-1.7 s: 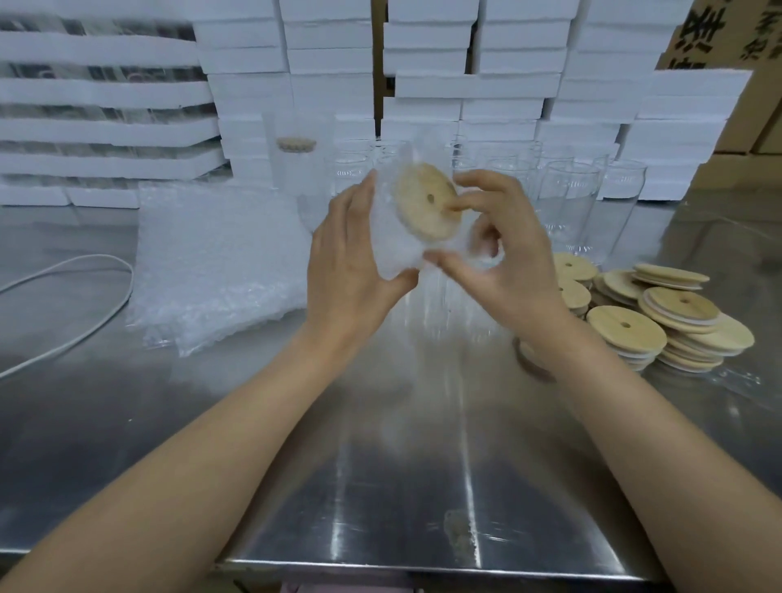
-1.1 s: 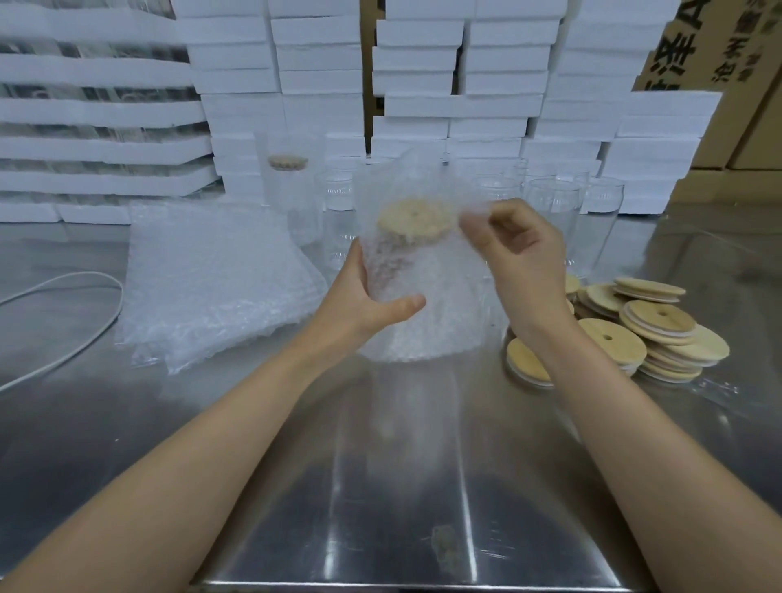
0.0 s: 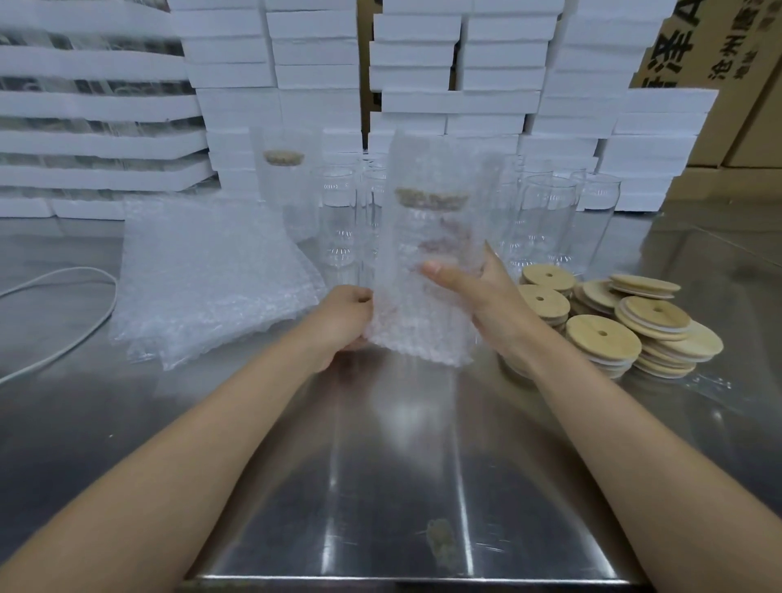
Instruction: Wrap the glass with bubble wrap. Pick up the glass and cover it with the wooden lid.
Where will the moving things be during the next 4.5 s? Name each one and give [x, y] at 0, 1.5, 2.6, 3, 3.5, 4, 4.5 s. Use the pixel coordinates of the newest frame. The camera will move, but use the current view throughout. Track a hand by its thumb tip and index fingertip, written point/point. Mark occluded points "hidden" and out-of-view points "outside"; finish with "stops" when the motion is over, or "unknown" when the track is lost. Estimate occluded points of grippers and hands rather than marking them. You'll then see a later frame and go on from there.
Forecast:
bubble-wrapped glass with wooden lid: [428, 259] [414, 264] [281, 217] [275, 210] [289, 204] stops
left hand: [368, 314]/[380, 327] [430, 299]/[390, 232] [317, 242]/[243, 222] [305, 218]/[235, 211] [295, 191]/[255, 198] [343, 207]/[328, 172] [354, 229]/[356, 199]
right hand: [415, 271]/[433, 226] [455, 302]/[450, 310] [388, 327]/[379, 281] [379, 330]/[363, 289] [376, 327]/[358, 287] [376, 327]/[358, 290] [395, 315]/[387, 269]

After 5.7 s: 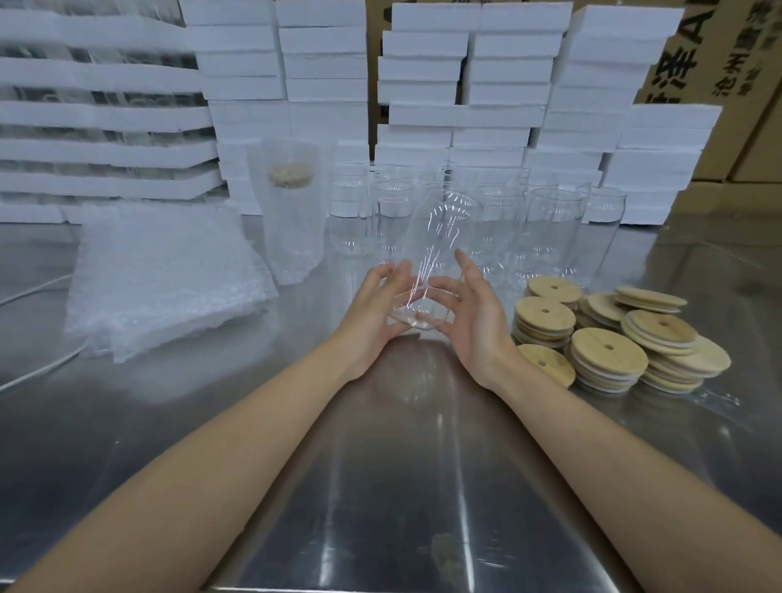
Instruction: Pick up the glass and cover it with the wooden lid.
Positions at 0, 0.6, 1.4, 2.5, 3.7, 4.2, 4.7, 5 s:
clear drinking glass: [434, 259] [438, 265] [433, 278] [454, 262] [393, 259] [394, 261] [398, 264] [401, 266]
round wooden lid: [544, 313] [544, 313] [544, 313] [544, 313] [547, 315] [474, 276] [486, 266] [506, 277]
left hand: [414, 262]/[411, 269] [396, 259]/[428, 283] [438, 300]/[439, 255] [456, 305]/[420, 222] [434, 300]/[360, 247] [431, 305]/[361, 249] [432, 310]/[366, 248] [433, 312]/[368, 248]
right hand: [461, 266]/[450, 251] [451, 264]/[445, 252] [407, 314]/[448, 245] [478, 248]/[418, 265] [518, 323]/[516, 307] [479, 254]/[474, 262] [504, 252]/[483, 255] [517, 264]/[491, 264]

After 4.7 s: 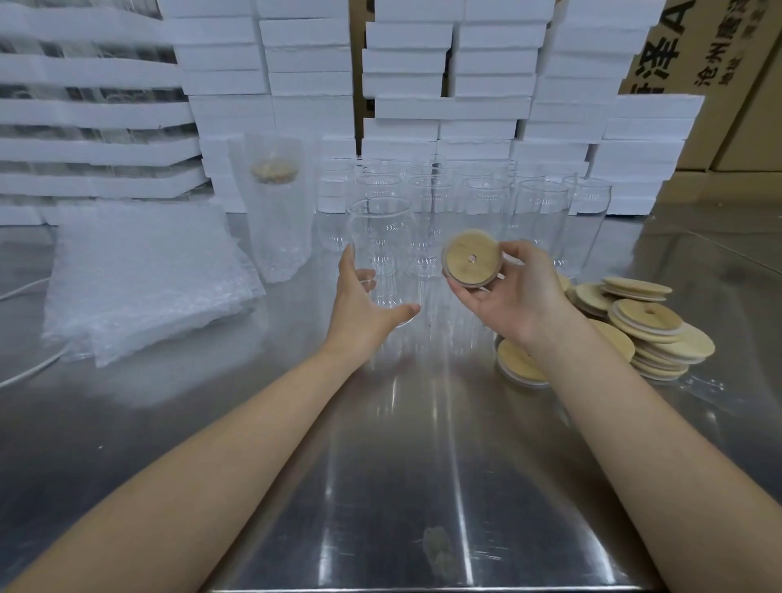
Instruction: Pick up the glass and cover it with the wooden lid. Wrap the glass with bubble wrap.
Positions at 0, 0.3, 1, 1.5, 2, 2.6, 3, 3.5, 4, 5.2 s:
clear drinking glass: [385, 259] [388, 260] [398, 264] [427, 277] [450, 298] [440, 281] [440, 282] [477, 278] [476, 265] [501, 247]
round wooden lid: [472, 258] [492, 269] [474, 236] [483, 212] [459, 229] [442, 217] [443, 219] [486, 215] [480, 217] [545, 192]
bubble wrap pouch: [150, 274] [150, 274] [150, 274] [150, 274] [150, 274] [148, 270] [221, 265] [339, 295] [392, 334] [338, 313]
left hand: [419, 304]/[352, 243] [421, 306]/[354, 243] [422, 311]/[362, 244] [445, 337]/[404, 247] [468, 352]/[434, 260] [240, 269]/[229, 258] [265, 213]/[270, 195] [387, 351]/[370, 333] [379, 278]/[387, 256] [394, 332]/[387, 338]
right hand: [489, 244]/[468, 247] [503, 255]/[477, 256] [467, 263]/[488, 205] [472, 211]/[492, 178] [435, 233]/[443, 220] [414, 270]/[445, 220] [415, 269]/[453, 216] [452, 256]/[492, 209] [446, 258]/[485, 210] [493, 213]/[559, 186]

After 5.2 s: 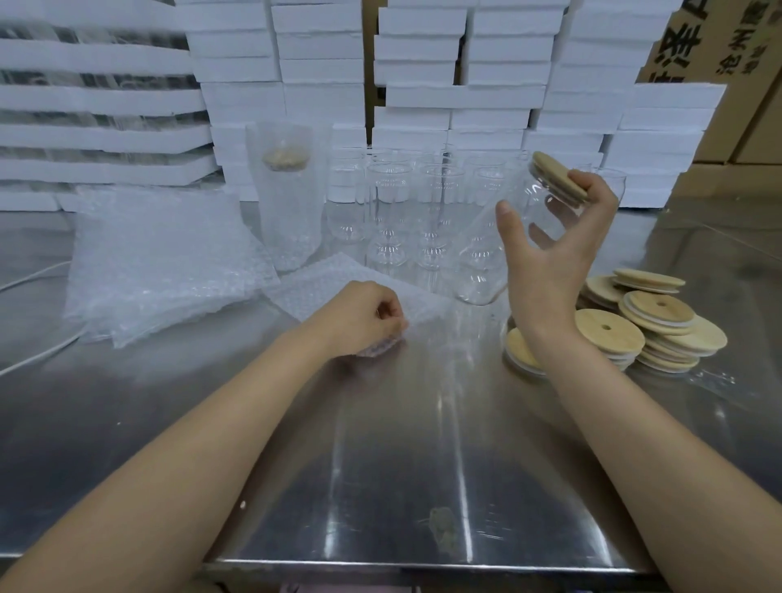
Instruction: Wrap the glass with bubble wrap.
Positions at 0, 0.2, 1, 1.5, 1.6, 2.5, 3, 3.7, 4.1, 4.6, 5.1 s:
clear drinking glass: [513, 236] [501, 232] [460, 259] [417, 281] [411, 272] [387, 253] [372, 261] [369, 252] [394, 254] [450, 248] [419, 271]
round wooden lid: [560, 178] [568, 185] [529, 242] [491, 242] [484, 242] [416, 241] [375, 195] [343, 185] [394, 187] [466, 180] [419, 211]
bubble wrap pouch: [348, 300] [354, 305] [360, 275] [374, 281] [398, 271] [384, 249] [369, 241] [377, 235] [401, 240] [456, 231] [423, 254]
left hand: [403, 320]/[396, 326] [401, 319]/[403, 321] [420, 307]/[411, 233] [456, 324]/[442, 222] [420, 318]/[428, 216] [414, 288]/[382, 192] [385, 236]/[338, 206] [372, 213]/[367, 214] [411, 231]/[397, 210] [393, 268]/[392, 302] [387, 230]/[404, 249]
right hand: [506, 201]/[574, 174] [518, 193]/[573, 188] [487, 221]/[528, 247] [463, 246]/[460, 273] [482, 242]/[470, 263] [411, 271]/[428, 242] [452, 245]/[452, 219] [419, 274]/[419, 292] [392, 292]/[414, 236] [423, 274]/[440, 236] [402, 305]/[425, 245]

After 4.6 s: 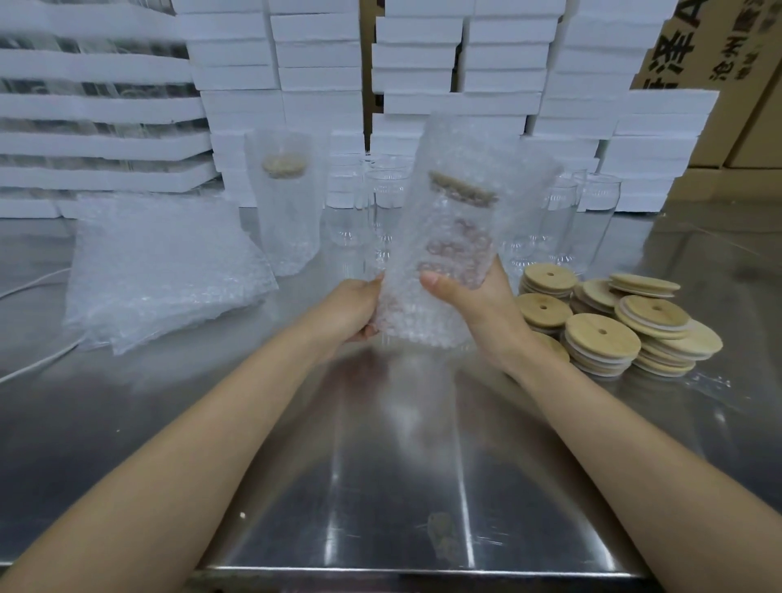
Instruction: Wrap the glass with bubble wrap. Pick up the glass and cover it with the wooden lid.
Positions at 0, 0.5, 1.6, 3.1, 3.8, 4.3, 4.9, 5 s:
clear drinking glass: [446, 254] [415, 277] [276, 238] [285, 239] stops
round wooden lid: [462, 188] [415, 218] [266, 185] [281, 182] stops
bubble wrap pouch: [452, 238] [419, 260] [277, 216] [284, 220] stops
clear drinking glass: [386, 220] hidden hidden [386, 216] [433, 254] [410, 249] [413, 241] [425, 249]
left hand: [390, 275]/[389, 308] [384, 237]/[401, 256] [312, 226]/[227, 214] [404, 248]/[342, 220] [432, 274]/[447, 281] [376, 238]/[399, 237] [396, 251]/[423, 259] [393, 252]/[438, 267]
right hand: [419, 281]/[437, 243] [399, 311]/[422, 251] [381, 296]/[382, 269] [412, 280]/[410, 255] [466, 251]/[434, 253] [423, 277]/[439, 233] [455, 260]/[448, 245] [447, 253]/[430, 256]

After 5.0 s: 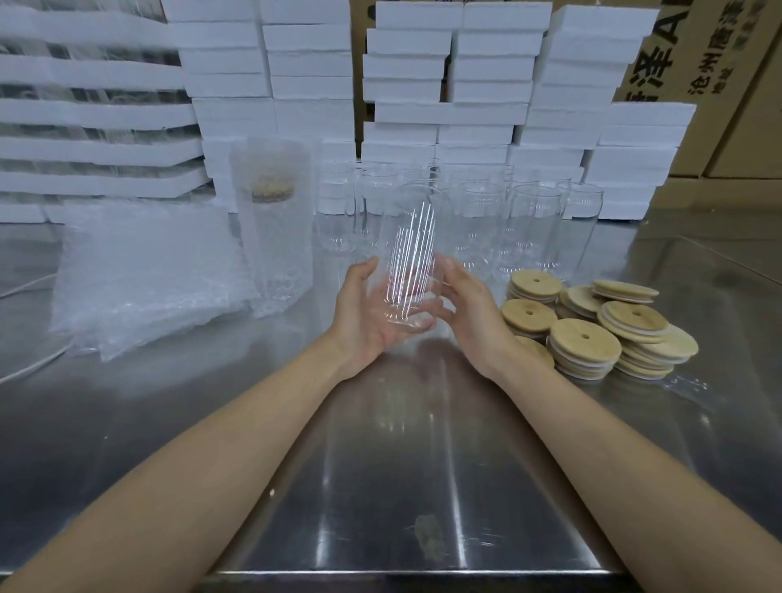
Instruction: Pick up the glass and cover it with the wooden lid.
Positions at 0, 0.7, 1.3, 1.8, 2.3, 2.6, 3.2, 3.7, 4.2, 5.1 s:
clear drinking glass: [413, 257] [436, 259] [438, 255] [413, 277] [449, 228] [437, 262] [450, 252] [404, 264] [403, 267] [426, 281]
round wooden lid: [535, 282] [535, 282] [535, 282] [535, 282] [535, 282] [535, 282] [535, 282] [536, 284] [513, 283] [483, 230]
left hand: [383, 258]/[427, 273] [425, 276]/[403, 270] [388, 252]/[409, 276] [380, 244]/[399, 273] [406, 262]/[393, 238] [454, 298]/[409, 218] [450, 317]/[414, 230] [431, 292]/[372, 246] [431, 295]/[376, 249] [444, 321]/[403, 252]
right hand: [436, 260]/[419, 262] [438, 264]/[453, 242] [422, 271]/[467, 230] [389, 300]/[441, 240] [443, 237]/[481, 221] [459, 247]/[398, 267] [436, 246]/[487, 234] [517, 299]/[530, 279] [503, 297]/[512, 291] [514, 235]/[494, 238]

